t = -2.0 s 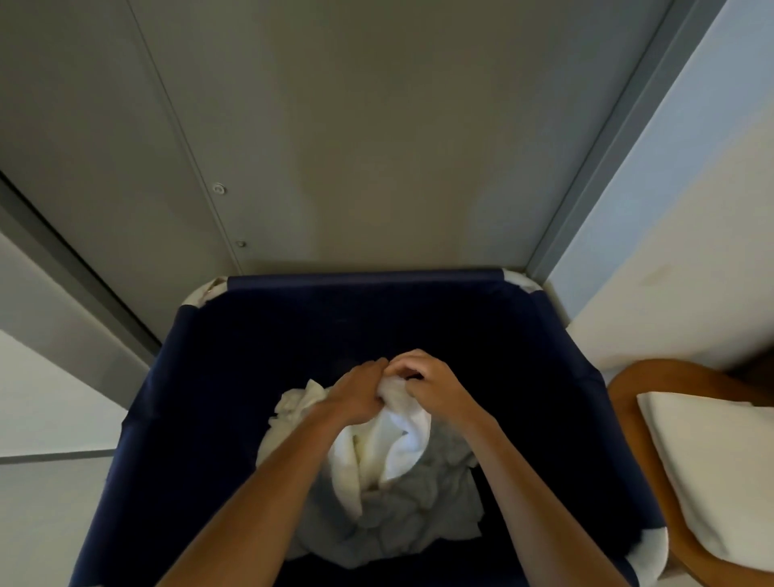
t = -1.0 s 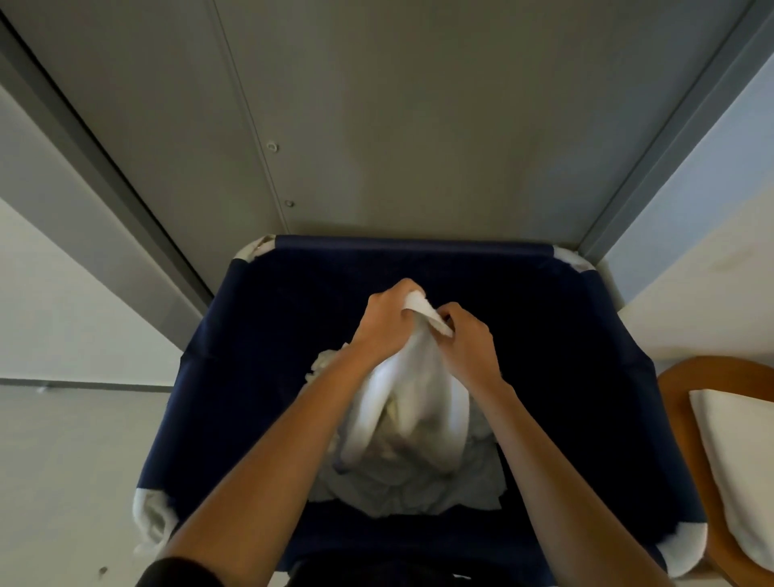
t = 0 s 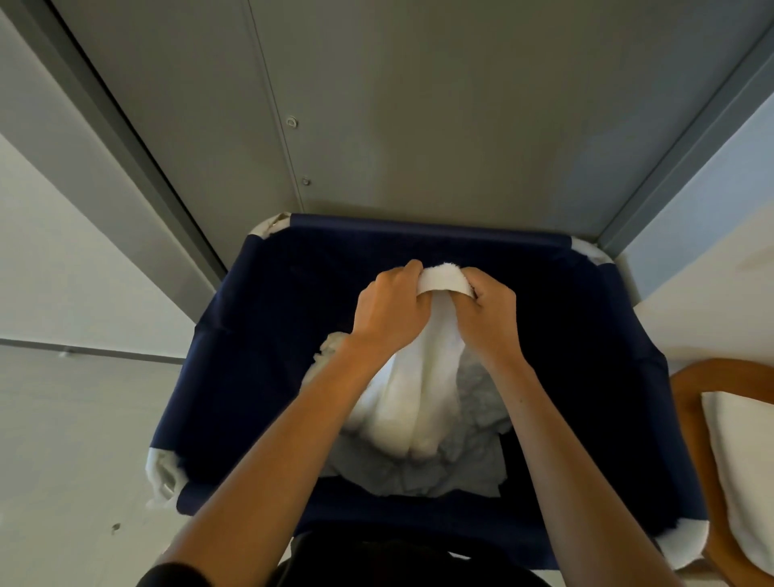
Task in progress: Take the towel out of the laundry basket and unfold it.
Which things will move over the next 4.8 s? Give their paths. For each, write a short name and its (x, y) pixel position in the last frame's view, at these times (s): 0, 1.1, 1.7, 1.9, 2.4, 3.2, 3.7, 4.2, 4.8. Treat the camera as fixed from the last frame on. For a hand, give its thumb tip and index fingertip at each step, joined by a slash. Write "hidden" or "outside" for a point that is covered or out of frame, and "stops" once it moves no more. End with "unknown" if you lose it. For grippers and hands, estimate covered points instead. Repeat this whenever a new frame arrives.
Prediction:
white towel: (420, 367) (412, 369) (395, 349) (395, 368) (403, 379) (416, 396) (393, 371) (408, 399) (401, 387)
left hand: (419, 281)/(416, 289) (442, 277)/(426, 281) (365, 257)/(371, 248) (404, 322)/(431, 282) (407, 293)/(416, 285) (414, 336)/(416, 335) (361, 307)/(370, 302) (421, 346)/(420, 345) (420, 331)/(425, 319)
right hand: (450, 286)/(451, 302) (441, 306)/(444, 291) (446, 346)/(445, 356) (434, 331)/(428, 331) (435, 358)/(438, 361) (422, 341)/(413, 336) (481, 355)/(471, 355) (429, 343)/(413, 341) (439, 345)/(440, 341)

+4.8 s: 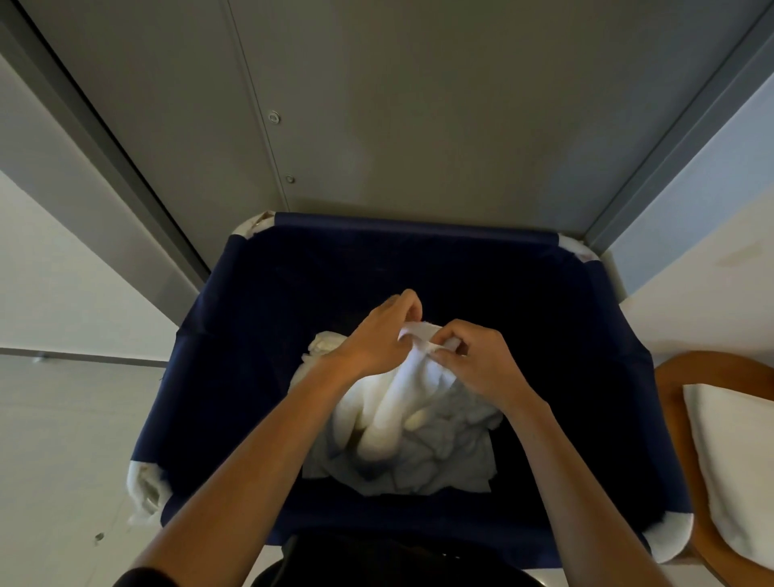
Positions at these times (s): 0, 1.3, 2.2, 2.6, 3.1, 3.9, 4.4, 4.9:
white towel: (392, 393) (406, 402) (408, 380) (419, 390) (422, 372) (431, 378) (400, 385) (415, 382)
left hand: (410, 335)/(415, 323) (411, 357)/(422, 358) (391, 317)/(401, 316) (418, 346)/(425, 336) (390, 328)/(389, 333) (366, 352)/(366, 359) (414, 314)/(419, 319) (363, 371)/(362, 365)
right hand: (429, 349)/(431, 346) (452, 342)/(435, 330) (465, 318)/(456, 320) (463, 307)/(453, 306) (488, 304)/(480, 303) (518, 287)/(516, 283) (420, 336)/(414, 337) (468, 316)/(463, 317)

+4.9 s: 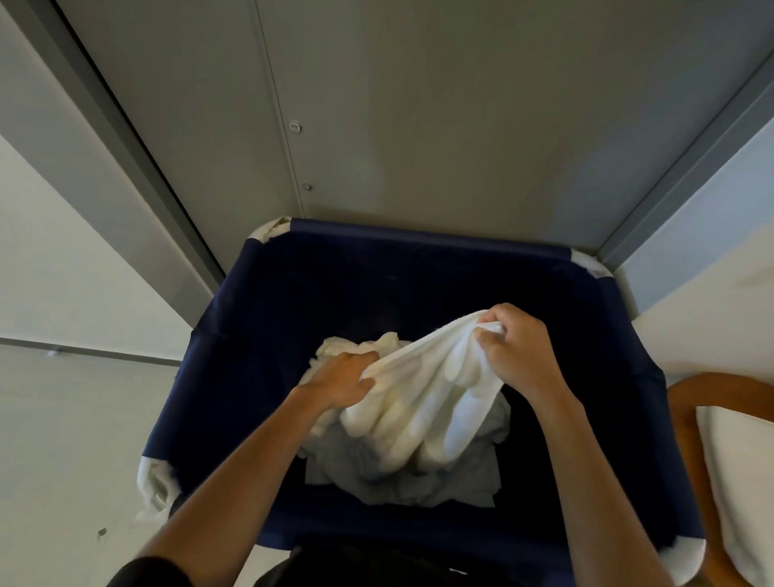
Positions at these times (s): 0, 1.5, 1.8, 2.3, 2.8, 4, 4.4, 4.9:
white towel: (426, 391) (403, 413) (402, 409) (420, 390) (432, 387) (405, 331) (416, 340) (405, 349)
left hand: (374, 377)/(372, 372) (413, 345)/(414, 363) (415, 348)/(426, 360) (349, 357)/(375, 343) (354, 389)/(374, 371) (301, 266)/(304, 254) (317, 268)/(300, 264) (301, 250)/(306, 255)
right hand: (481, 328)/(476, 328) (430, 353)/(436, 363) (407, 367)/(425, 353) (461, 341)/(459, 340) (492, 327)/(488, 319) (531, 300)/(532, 286) (532, 292)/(540, 273) (527, 302)/(540, 290)

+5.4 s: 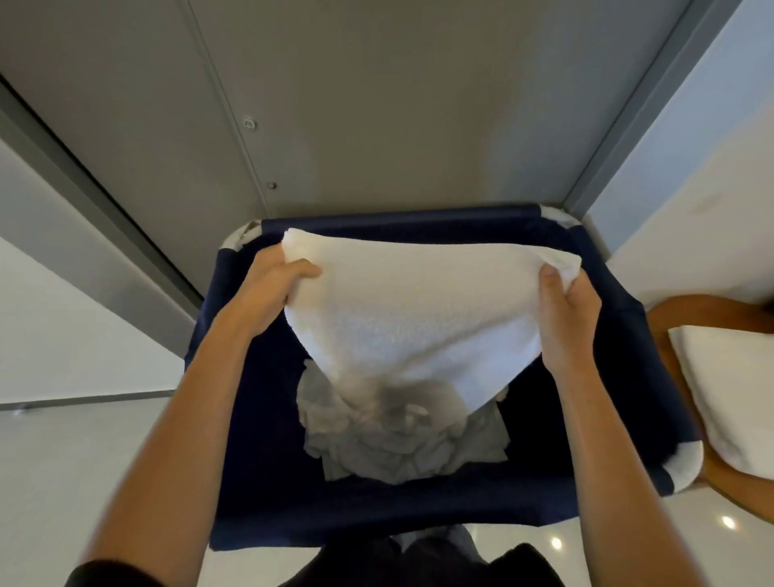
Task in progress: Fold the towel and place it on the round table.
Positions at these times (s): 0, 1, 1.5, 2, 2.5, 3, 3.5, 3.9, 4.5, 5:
white towel: (421, 317) (612, 306) outside outside outside outside outside outside outside outside
left hand: (322, 269)/(330, 250) (615, 175)/(615, 156) outside outside outside outside outside outside outside (763, 406)/(720, 393)
right hand: (549, 266)/(545, 258) outside outside outside outside outside outside outside outside outside

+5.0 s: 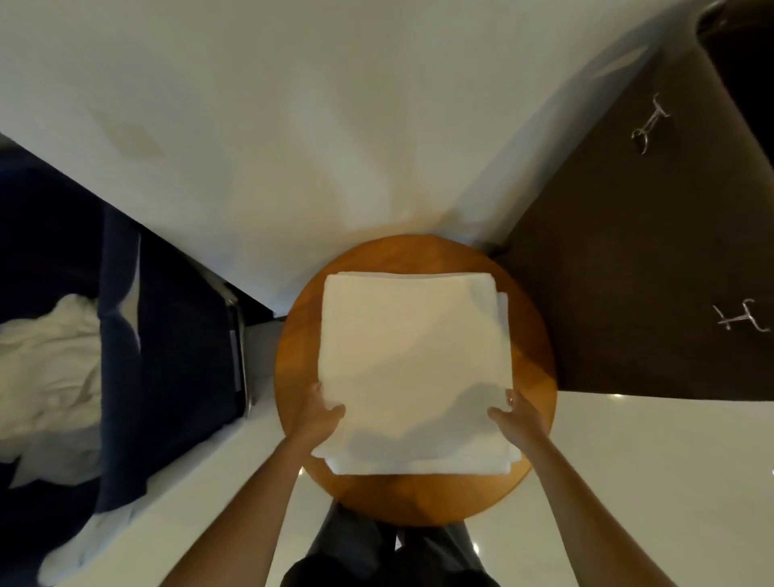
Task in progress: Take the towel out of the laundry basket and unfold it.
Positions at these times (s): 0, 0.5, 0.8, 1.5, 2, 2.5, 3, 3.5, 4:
white towel: (414, 368) (411, 363) (412, 378) (406, 348) stops
left hand: (343, 404)/(320, 384) (347, 408)/(330, 393) (349, 437)/(333, 422) (327, 500)/(330, 496) outside outside outside outside outside
right hand: (490, 406)/(505, 389) (488, 416)/(499, 407) (497, 436)/(505, 430) (456, 454)/(457, 433) (254, 580)/(264, 577) outside outside outside outside

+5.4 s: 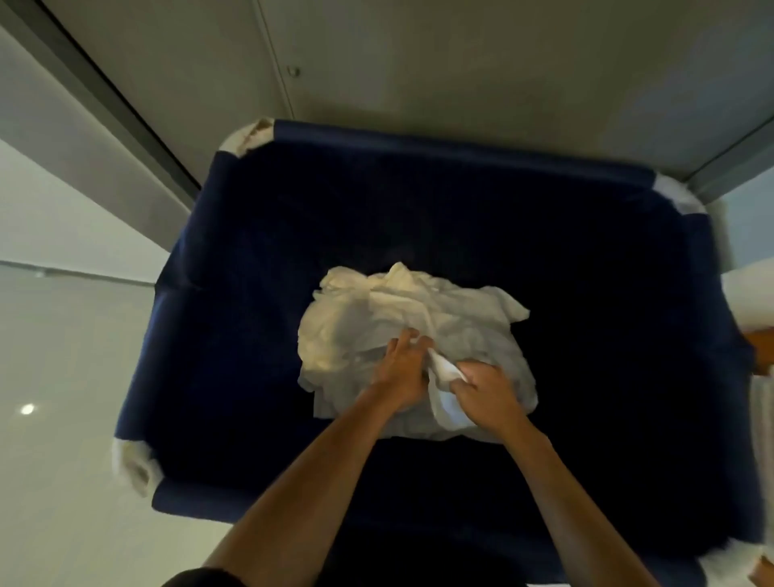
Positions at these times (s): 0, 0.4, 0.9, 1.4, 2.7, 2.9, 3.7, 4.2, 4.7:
white towel: (443, 385) (477, 451) (476, 422) (409, 368) (409, 373) (414, 403) (396, 395) (412, 417) (406, 395)
left hand: (422, 370)/(429, 337) (469, 390)/(476, 358) (460, 339)/(477, 358) (381, 281)/(392, 295) (375, 303)/(367, 278) (446, 371)/(457, 320) (362, 311)/(377, 299) (437, 328)/(455, 345) (404, 293)/(403, 310)
right hand: (450, 375)/(451, 384) (508, 398)/(513, 414) (483, 395)/(495, 359) (454, 381)/(452, 391) (489, 336)/(476, 338) (455, 334)/(445, 342) (489, 331)/(484, 334) (449, 344)/(455, 343) (461, 343)/(478, 346)

